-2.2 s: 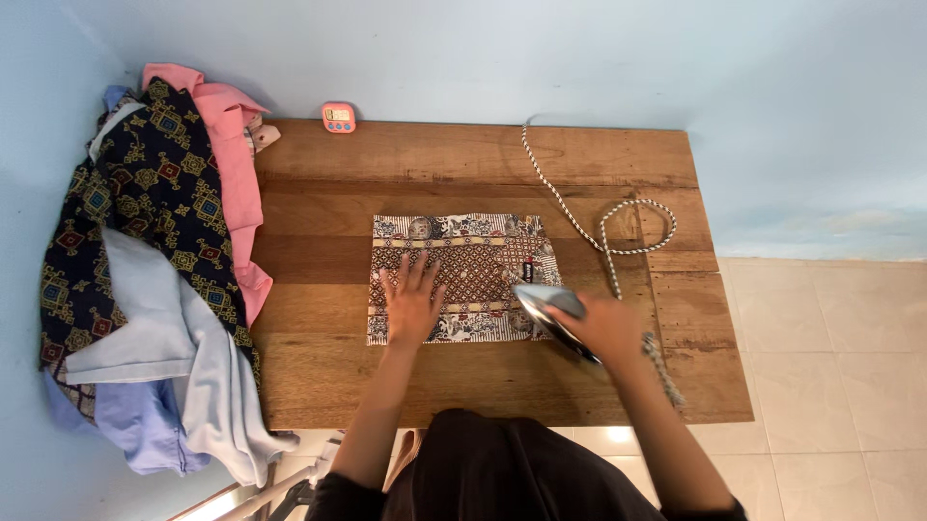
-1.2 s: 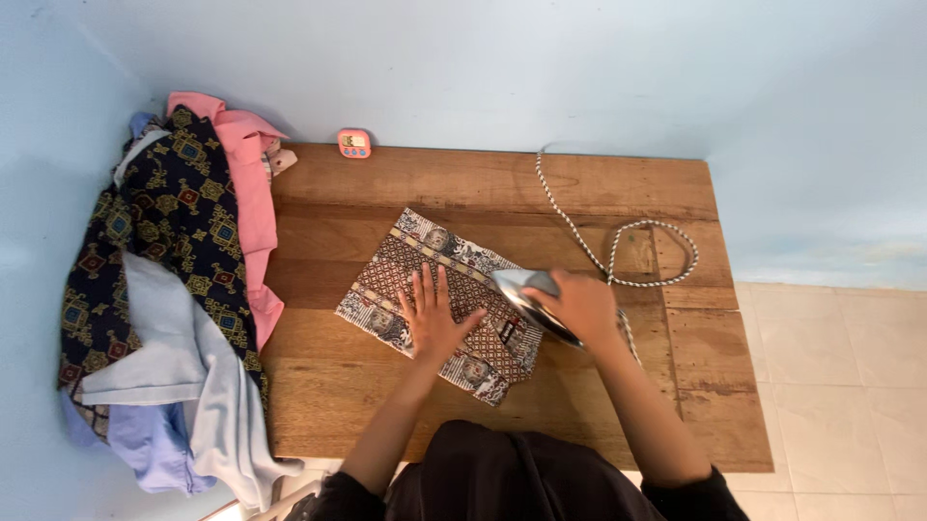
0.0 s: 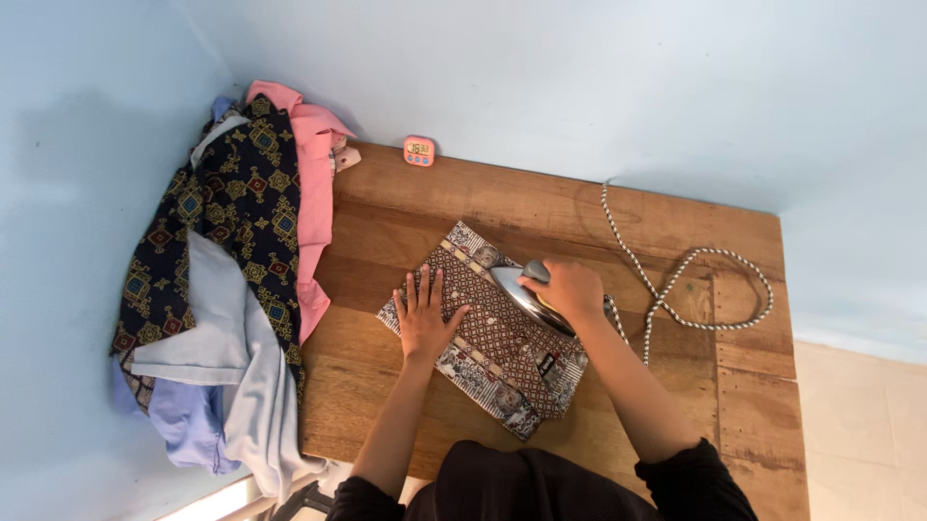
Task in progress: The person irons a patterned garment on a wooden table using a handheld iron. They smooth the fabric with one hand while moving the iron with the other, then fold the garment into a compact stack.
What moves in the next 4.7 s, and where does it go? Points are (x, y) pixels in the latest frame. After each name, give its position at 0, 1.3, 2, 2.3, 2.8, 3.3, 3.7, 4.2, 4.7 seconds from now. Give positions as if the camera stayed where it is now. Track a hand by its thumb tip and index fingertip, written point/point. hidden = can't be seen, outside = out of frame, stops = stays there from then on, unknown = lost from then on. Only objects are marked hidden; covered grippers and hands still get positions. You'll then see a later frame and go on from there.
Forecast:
silver clothes iron: (533, 294) (472, 252) (477, 177) (481, 180) (485, 172) stops
folded brown batik shirt: (485, 329) (486, 335) (484, 325) (481, 322) (484, 325) (491, 334) (533, 375) (636, 419) (654, 417)
left hand: (468, 307)/(438, 269) (456, 291)/(421, 257) (455, 291)/(420, 257) (454, 289)/(419, 256) (451, 291)/(419, 259) (417, 302)/(417, 282) (442, 355)/(447, 345) (529, 388)/(533, 377) (601, 369)/(606, 359)
right hand: (517, 283)/(548, 276) (460, 246)/(490, 239) (483, 177)/(501, 171) (489, 189)/(499, 194) (527, 237)/(541, 210) (535, 331)/(544, 314) (502, 392)/(519, 349) (609, 436)/(623, 392) (751, 344)/(770, 351)

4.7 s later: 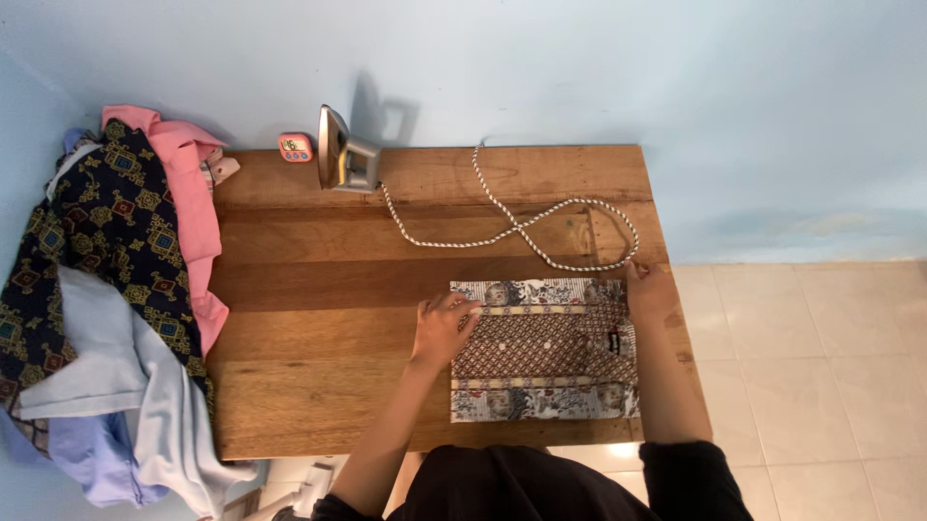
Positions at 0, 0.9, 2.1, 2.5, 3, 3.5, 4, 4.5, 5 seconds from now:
folded brown batik shirt: (542, 350) (542, 350) (606, 298) (610, 255) (606, 204) (604, 188) (604, 185) (471, 185) (471, 185)
black-and-white braided iron cord: (539, 232) (466, 230) (415, 232) stops
left hand: (475, 315)/(479, 305) (516, 267)/(515, 257) (543, 303)/(531, 267) (555, 267)/(537, 234) (557, 219)/(541, 191) (557, 205)/(541, 180) (551, 207)/(537, 179) (466, 312)/(456, 287) (260, 381)/(239, 359)
right hand: (626, 264)/(645, 267) (521, 284)/(516, 258) (582, 316)/(602, 275) (592, 272)/(613, 236) (591, 223)/(610, 191) (588, 209)/(609, 179) (589, 209)/(611, 177) (518, 282)/(519, 260) (389, 307)/(381, 295)

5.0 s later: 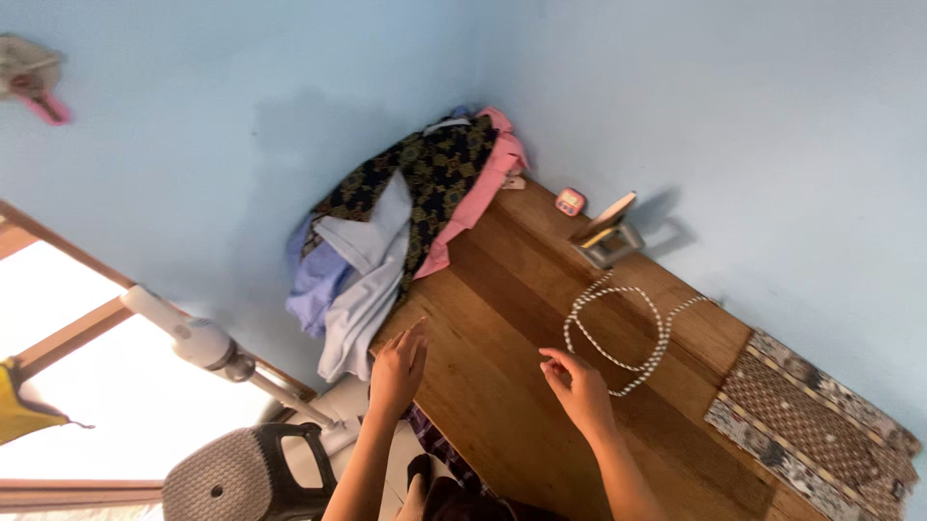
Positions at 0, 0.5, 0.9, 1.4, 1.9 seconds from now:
left hand: (423, 343)/(423, 317) (292, 329)/(288, 312) (290, 287)/(290, 273) (312, 213)/(295, 192) (303, 196)/(304, 195)
right hand: (542, 366)/(541, 351) (393, 264)/(398, 259) (391, 245)/(401, 244) (394, 256)/(407, 253) (394, 262)/(402, 271)

